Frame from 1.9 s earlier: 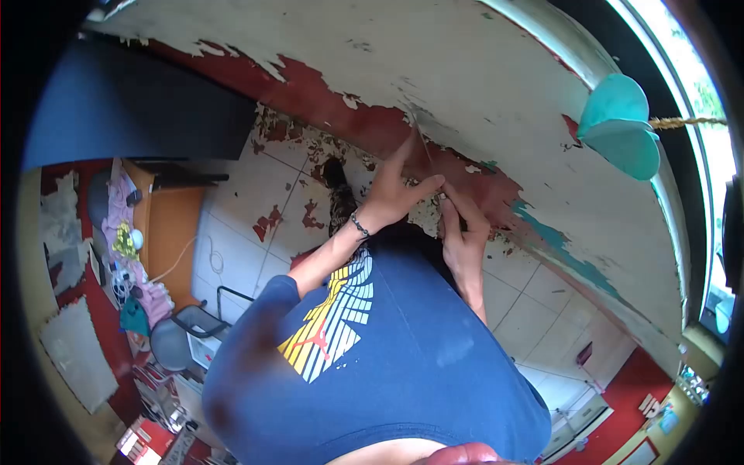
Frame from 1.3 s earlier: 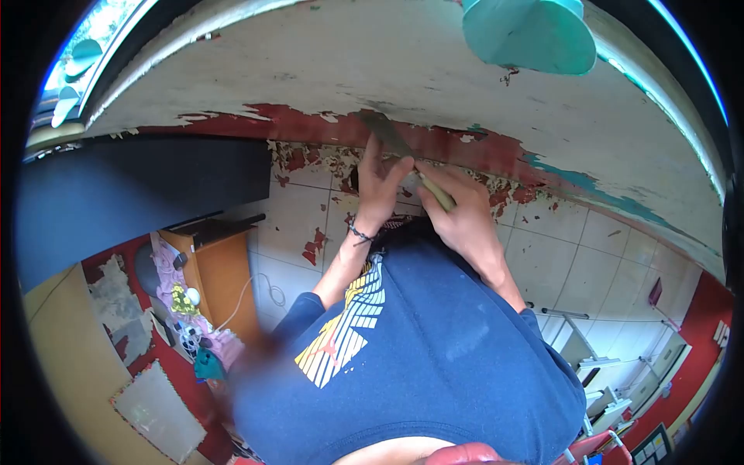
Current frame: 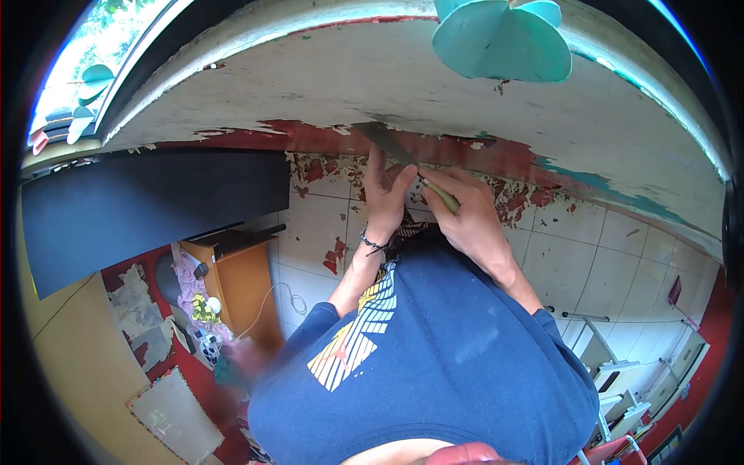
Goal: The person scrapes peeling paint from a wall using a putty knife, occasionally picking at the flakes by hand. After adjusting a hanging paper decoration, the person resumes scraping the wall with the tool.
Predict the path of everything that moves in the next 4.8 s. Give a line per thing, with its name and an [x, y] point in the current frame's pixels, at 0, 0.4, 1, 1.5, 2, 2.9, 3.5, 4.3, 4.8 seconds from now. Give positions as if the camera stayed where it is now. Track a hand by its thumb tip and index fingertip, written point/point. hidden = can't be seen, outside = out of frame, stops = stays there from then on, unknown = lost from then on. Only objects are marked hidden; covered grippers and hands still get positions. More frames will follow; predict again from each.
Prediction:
putty knife with green handle: [409, 166] [410, 166] [408, 162] [409, 161] [410, 163] [425, 161] [426, 161] [412, 162] [421, 165]
left hand: [412, 166]/[385, 129] [414, 168]/[386, 129] [411, 165]/[386, 130] [414, 167]/[387, 131] [414, 164]/[385, 128] [435, 171]/[394, 131] [430, 167]/[386, 132] stops
right hand: [431, 193]/[425, 169] [430, 192]/[422, 166] [430, 189]/[422, 167] [431, 194]/[426, 171] [430, 187]/[423, 165] [445, 190]/[440, 170] [445, 190]/[439, 171] [433, 188]/[428, 169] [443, 194]/[439, 175]

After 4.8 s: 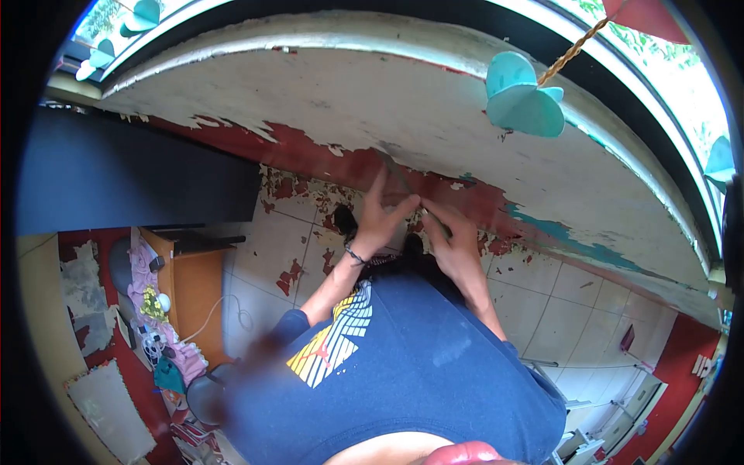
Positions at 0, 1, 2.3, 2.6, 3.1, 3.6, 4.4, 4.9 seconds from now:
putty knife with green handle: [410, 193] [411, 194] [420, 198] [412, 194] [424, 200] [421, 198] [413, 198] [419, 197]

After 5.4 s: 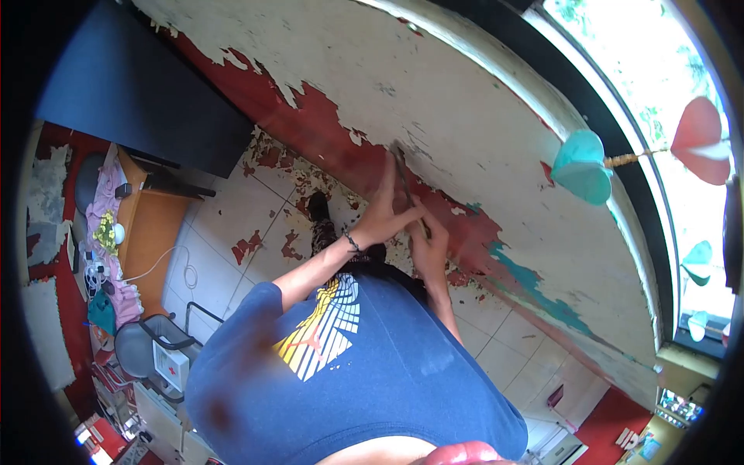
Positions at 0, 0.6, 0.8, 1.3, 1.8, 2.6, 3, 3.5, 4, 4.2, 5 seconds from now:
putty knife with green handle: [409, 195] [427, 211] [428, 217] [429, 233] [443, 224] [421, 212] [421, 206] [417, 204] [420, 206] [425, 209] [412, 197]
left hand: [422, 213]/[396, 161] [422, 215]/[402, 172] [392, 175]/[388, 159] [368, 167]/[378, 164] [374, 173]/[375, 171] [423, 238]/[408, 178] [432, 229]/[407, 173] [428, 230]/[404, 169] [425, 235]/[408, 171] [426, 235]/[408, 172] [418, 209]/[384, 151]
right hand: [411, 220]/[412, 203] [431, 238]/[434, 219] [436, 245]/[436, 225] [442, 261]/[433, 240] [448, 253]/[447, 235] [421, 235]/[423, 217] [427, 232]/[425, 212] [420, 233]/[420, 218] [422, 234]/[422, 215] [426, 234]/[425, 214] [413, 221]/[411, 204]

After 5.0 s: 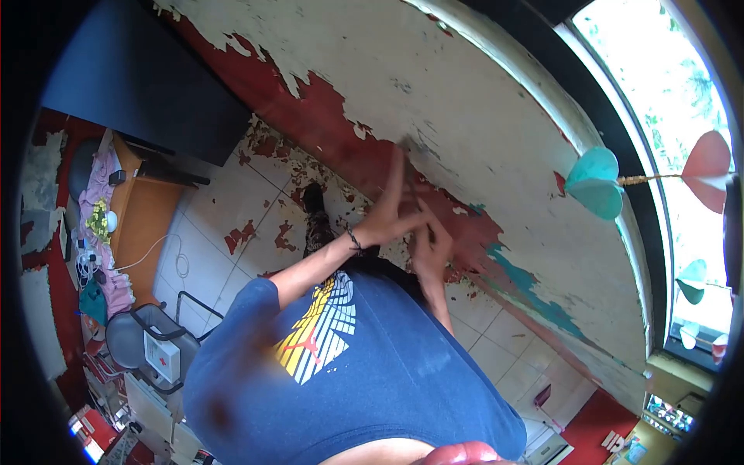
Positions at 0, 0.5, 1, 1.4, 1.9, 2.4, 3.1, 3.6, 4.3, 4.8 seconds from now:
putty knife with green handle: [416, 195] [428, 206] [431, 206] [426, 200] stops
left hand: [422, 208]/[390, 147] [431, 236]/[414, 166] [428, 235]/[415, 165] [428, 230]/[409, 159] [432, 230]/[412, 158] [435, 233]/[414, 159] [424, 231]/[409, 158] [426, 229]/[408, 157] [419, 238]/[413, 163] [415, 237]/[410, 163]
right hand: [416, 220]/[415, 203] [428, 234]/[430, 215] [432, 228]/[434, 210] [427, 229]/[427, 212] [430, 230]/[430, 212] [433, 232]/[432, 212] [428, 227]/[429, 212] stops

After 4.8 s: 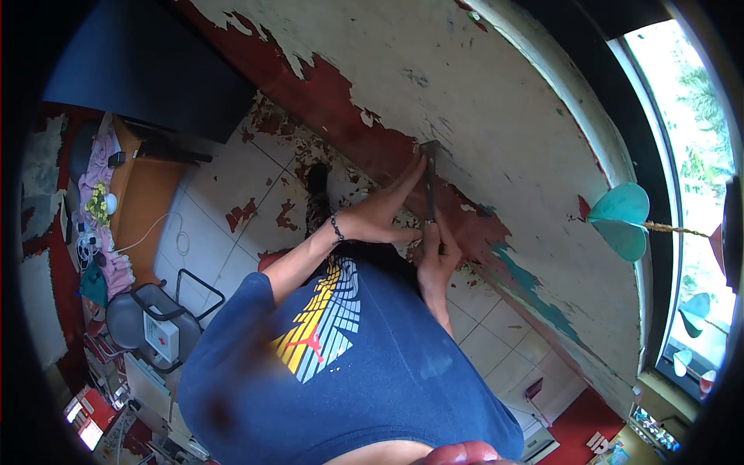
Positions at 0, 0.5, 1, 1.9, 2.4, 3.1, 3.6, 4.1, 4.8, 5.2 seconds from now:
putty knife with green handle: [430, 200] [429, 194] [434, 194] [423, 182] [388, 157] [453, 205] [425, 190] [433, 183] [415, 185] [435, 203]
left hand: [419, 236]/[419, 157] [423, 232]/[415, 152] [418, 239]/[422, 161] [426, 212]/[411, 147] [389, 195]/[383, 149] [402, 138]/[408, 148] [399, 145]/[399, 153] [393, 158]/[394, 139] [403, 226]/[400, 149] [409, 236]/[416, 161]
right hand: [432, 225]/[433, 208] [433, 216]/[433, 199] [440, 230]/[441, 212] [442, 208]/[444, 191] [399, 181]/[396, 165] [455, 230]/[461, 211] [428, 214]/[436, 199] [438, 215]/[443, 196] [418, 215]/[424, 200] [433, 227]/[443, 210]

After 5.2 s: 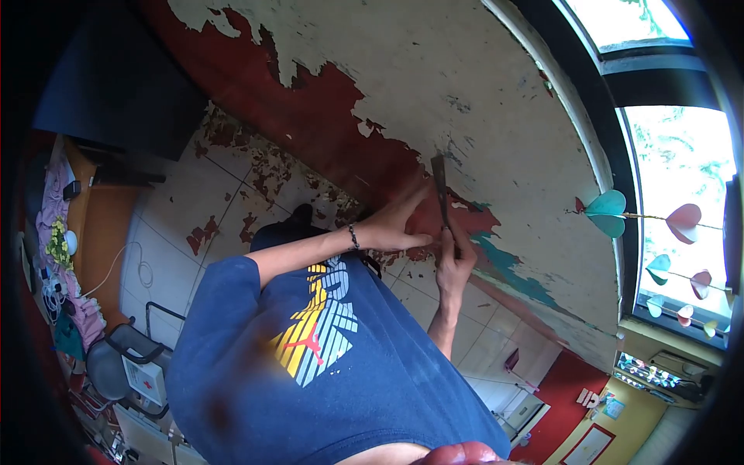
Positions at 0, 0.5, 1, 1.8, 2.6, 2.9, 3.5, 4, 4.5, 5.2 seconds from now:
putty knife with green handle: [444, 207] [435, 203] [436, 203] [435, 199] [436, 204] [433, 204] [434, 203] [434, 194] [425, 197] [433, 194]
left hand: [423, 239]/[426, 171] [428, 241]/[423, 168] [429, 242]/[424, 169] [431, 239]/[422, 165] [419, 252]/[419, 187] [426, 246]/[421, 174] [429, 249]/[423, 175] [426, 239]/[421, 177] [422, 235]/[415, 179] [418, 219]/[413, 156]
right hand: [446, 229]/[451, 212] [440, 226]/[443, 212] [438, 225]/[441, 212] [439, 223]/[438, 214] [442, 225]/[445, 216] [436, 226]/[440, 218] [442, 220]/[447, 209] [444, 214]/[447, 208] [431, 213]/[438, 203] [435, 218]/[441, 207]

